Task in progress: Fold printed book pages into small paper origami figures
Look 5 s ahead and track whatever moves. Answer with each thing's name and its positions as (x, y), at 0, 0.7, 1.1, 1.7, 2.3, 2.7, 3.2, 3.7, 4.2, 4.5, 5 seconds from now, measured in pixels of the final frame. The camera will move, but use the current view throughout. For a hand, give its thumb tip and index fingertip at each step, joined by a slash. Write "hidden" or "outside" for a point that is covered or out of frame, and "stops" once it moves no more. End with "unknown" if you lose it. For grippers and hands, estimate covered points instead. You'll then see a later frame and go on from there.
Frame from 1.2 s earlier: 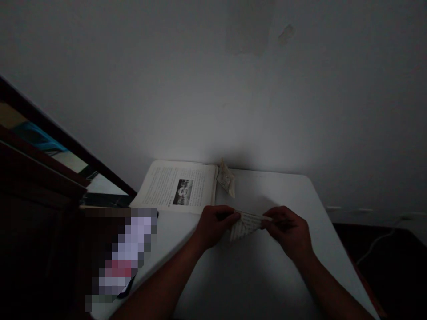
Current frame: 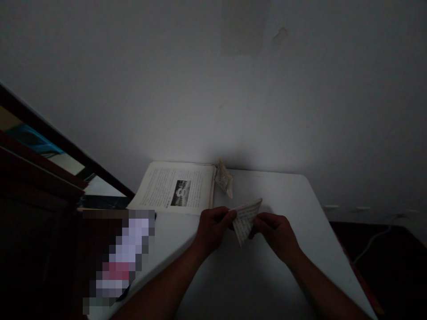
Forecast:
folded printed book page: (245, 220) (244, 217) (242, 214) (238, 209) (236, 205) (245, 218) (245, 224) (249, 229) (250, 233) (251, 236) (252, 240)
left hand: (236, 212)/(234, 226) (234, 210)/(233, 225) (231, 208)/(232, 223) (226, 204)/(228, 218) (224, 202)/(228, 214) (234, 213)/(235, 227) (242, 218)/(242, 231) (244, 221)/(241, 237) (246, 224)/(245, 240) (248, 227)/(246, 243) (250, 231)/(242, 248)
right hand: (254, 221)/(252, 230) (246, 227)/(248, 238) (244, 231)/(245, 235) (240, 234)/(241, 233) (241, 234)/(243, 234) (250, 220)/(249, 224) (251, 224)/(250, 230) (254, 219)/(253, 230) (258, 216)/(258, 228) (261, 215)/(260, 226) (264, 215)/(262, 224)

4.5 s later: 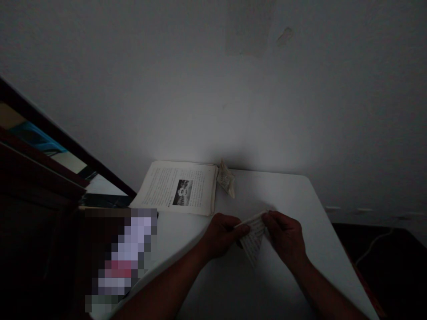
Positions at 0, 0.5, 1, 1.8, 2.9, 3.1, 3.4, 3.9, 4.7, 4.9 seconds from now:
folded printed book page: (254, 236) (254, 240) (250, 230) (249, 226) (253, 236) (253, 238) (252, 241) (248, 247) (245, 255) (241, 256)
left hand: (251, 228)/(248, 243) (253, 231)/(244, 248) (245, 219)/(246, 235) unknown
right hand: (263, 216)/(263, 226) (267, 216)/(265, 224) (256, 224)/(257, 235) (253, 226)/(253, 232) (257, 228)/(254, 238) unknown

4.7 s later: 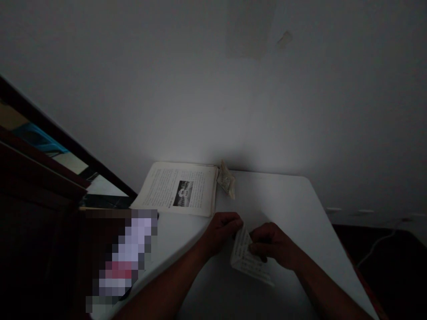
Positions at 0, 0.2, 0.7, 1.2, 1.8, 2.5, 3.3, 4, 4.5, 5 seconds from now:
folded printed book page: (246, 257) (241, 258) (245, 255) (247, 249) (245, 249) (239, 239) (233, 231) (237, 234) stops
left hand: (243, 222)/(235, 234) (242, 220)/(233, 232) (245, 220)/(237, 231) (242, 214)/(239, 227) (245, 213)/(243, 225) (235, 206)/(234, 218) (225, 201)/(225, 213) (232, 203)/(231, 215) stops
right hand: (249, 250)/(257, 259) (246, 250)/(255, 258) (246, 236)/(255, 248) (244, 235)/(251, 245) (245, 237)/(257, 251) (245, 252)/(244, 250) (248, 253)/(252, 264) (246, 252)/(250, 268) (244, 253)/(249, 270) (242, 251)/(249, 268)

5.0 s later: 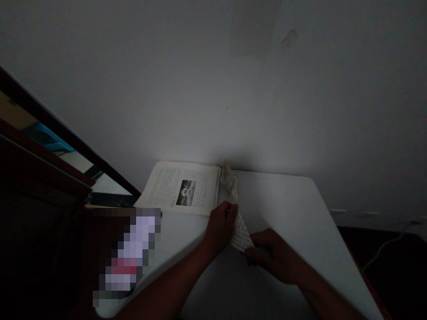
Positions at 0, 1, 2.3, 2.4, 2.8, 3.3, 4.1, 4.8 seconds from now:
folded printed book page: (241, 235) (239, 234) (249, 220) (248, 219) (248, 221) (248, 219) (251, 223) (259, 233)
left hand: (237, 205)/(236, 216) (230, 207)/(233, 215) (248, 227)/(248, 209) (253, 235)/(250, 209) (256, 239)/(251, 208) (253, 237)/(249, 206) (245, 222)/(245, 202) (248, 220)/(251, 212)
right hand: (245, 251)/(252, 267) (246, 243)/(250, 257) (252, 231)/(248, 227) (252, 231)/(249, 228) (251, 231)/(249, 230) (252, 230)/(250, 226) (254, 236)/(245, 227) (261, 255)/(243, 223)

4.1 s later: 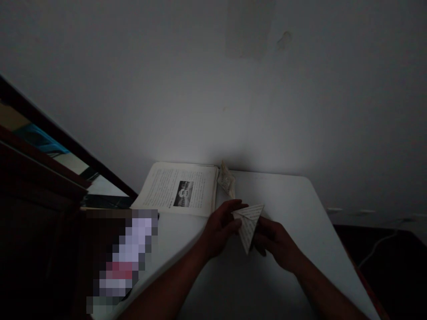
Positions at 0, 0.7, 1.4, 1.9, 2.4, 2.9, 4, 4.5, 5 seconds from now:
folded printed book page: (249, 224) (257, 234) (246, 214) (247, 214) (246, 216) (245, 224) (254, 228) (252, 231) (252, 237)
left hand: (242, 223)/(243, 203) (246, 221)/(249, 212) (233, 207)/(232, 202) (236, 208)/(235, 205) (237, 211)/(235, 209) (247, 223)/(245, 226) (246, 234)/(250, 221) (253, 243)/(254, 223) (254, 247)/(255, 238)
right hand: (252, 237)/(243, 228) (259, 256)/(241, 223) (261, 232)/(264, 207) (259, 224)/(257, 213) (260, 219)/(257, 217) (254, 225)/(253, 223) (268, 223)/(266, 223) (262, 228)/(261, 226) (263, 236)/(261, 231)

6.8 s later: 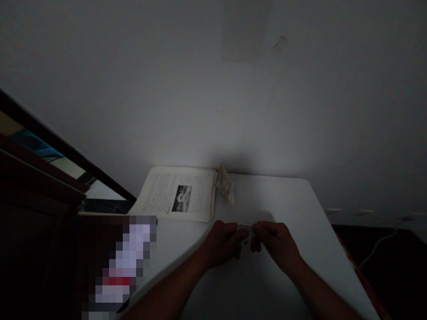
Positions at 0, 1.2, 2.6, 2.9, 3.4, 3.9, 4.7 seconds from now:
folded printed book page: (246, 234) (247, 223) (243, 219) (245, 222) stops
left hand: (248, 231)/(248, 248) (246, 227)/(241, 246) (245, 220)/(240, 236) (247, 219)/(242, 233) (241, 216)/(238, 231) (241, 220)/(243, 224) (242, 223)/(243, 227)
right hand: (254, 226)/(253, 242) (257, 219)/(253, 232) (250, 218)/(244, 225) (251, 221)/(243, 223) (251, 220)/(242, 229) (251, 220)/(254, 238) (248, 223)/(248, 233)

